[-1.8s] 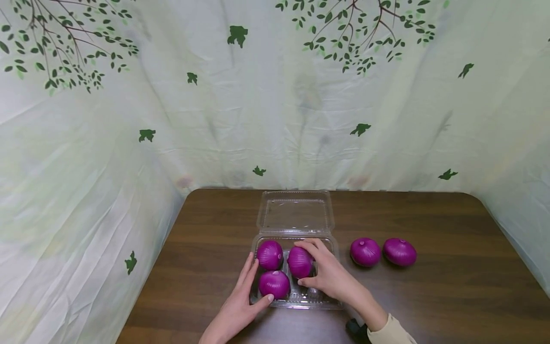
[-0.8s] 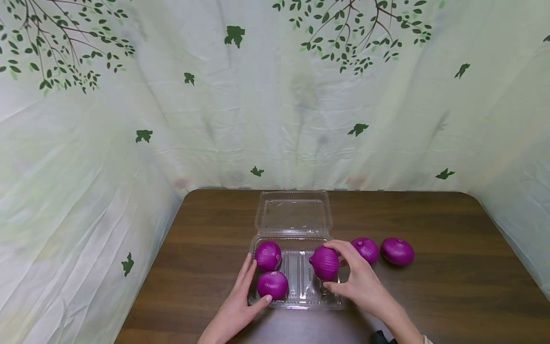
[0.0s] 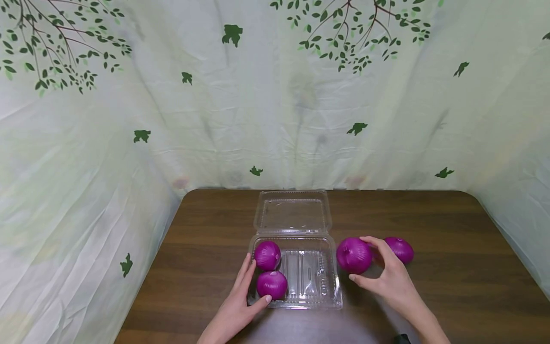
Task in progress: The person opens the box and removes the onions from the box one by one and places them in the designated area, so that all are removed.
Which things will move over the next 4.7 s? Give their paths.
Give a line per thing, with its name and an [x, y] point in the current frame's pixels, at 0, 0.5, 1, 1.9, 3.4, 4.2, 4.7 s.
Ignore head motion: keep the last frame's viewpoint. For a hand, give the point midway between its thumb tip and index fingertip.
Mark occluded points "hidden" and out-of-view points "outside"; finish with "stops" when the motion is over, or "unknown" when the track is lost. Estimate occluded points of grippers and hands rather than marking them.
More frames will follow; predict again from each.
purple onion: [354, 255] [377, 249] [400, 246] [431, 246] [429, 251] stops
right hand: [346, 258] [368, 251] [394, 247] [426, 247] [429, 253] [431, 252] [400, 250]

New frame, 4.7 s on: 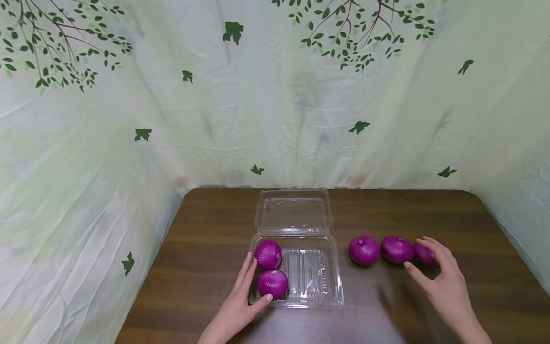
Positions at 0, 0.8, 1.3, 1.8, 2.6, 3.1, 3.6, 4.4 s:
purple onion: [273, 285] [273, 285] [273, 285] [273, 285] [272, 285] [270, 285] [283, 282] [294, 282]
right hand: [402, 250] [340, 262] [306, 276] [282, 279] [264, 280] [262, 281] [274, 280] [286, 279]

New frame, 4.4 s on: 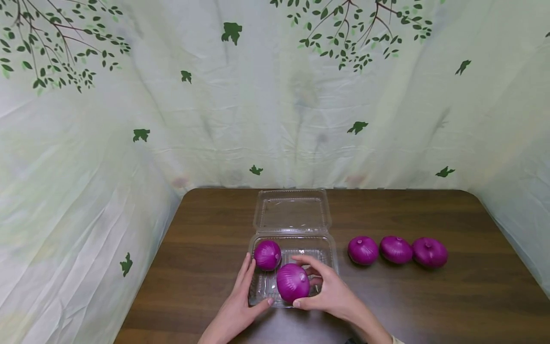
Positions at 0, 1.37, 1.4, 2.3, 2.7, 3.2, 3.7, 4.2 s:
purple onion: [293, 283] [348, 276] [349, 277] [370, 286] stops
right hand: [285, 279] [341, 275] [342, 275] [359, 285] [366, 286] stops

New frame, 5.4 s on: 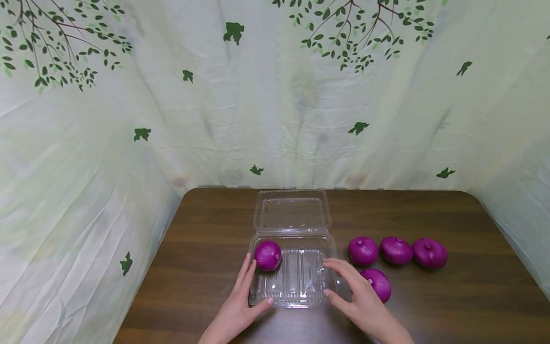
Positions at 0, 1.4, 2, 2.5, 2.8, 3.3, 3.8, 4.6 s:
purple onion: [268, 255] [268, 256] [270, 263] [274, 264] [278, 265] [284, 267] [300, 266] [339, 266]
right hand: [315, 278] [260, 256] [258, 264] [263, 265] [266, 264] [274, 266] [290, 266] [329, 266]

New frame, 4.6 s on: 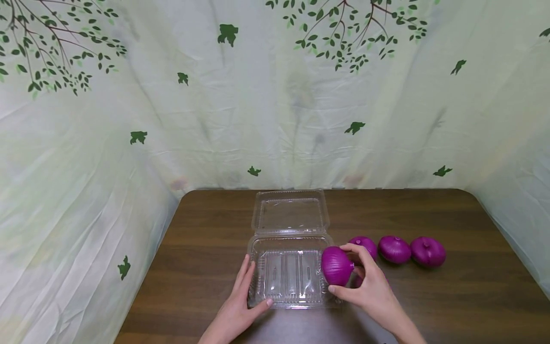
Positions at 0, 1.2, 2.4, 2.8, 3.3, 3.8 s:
purple onion: [337, 267] [396, 277] [407, 284] stops
right hand: [326, 267] [384, 275] [392, 283] [395, 282] stops

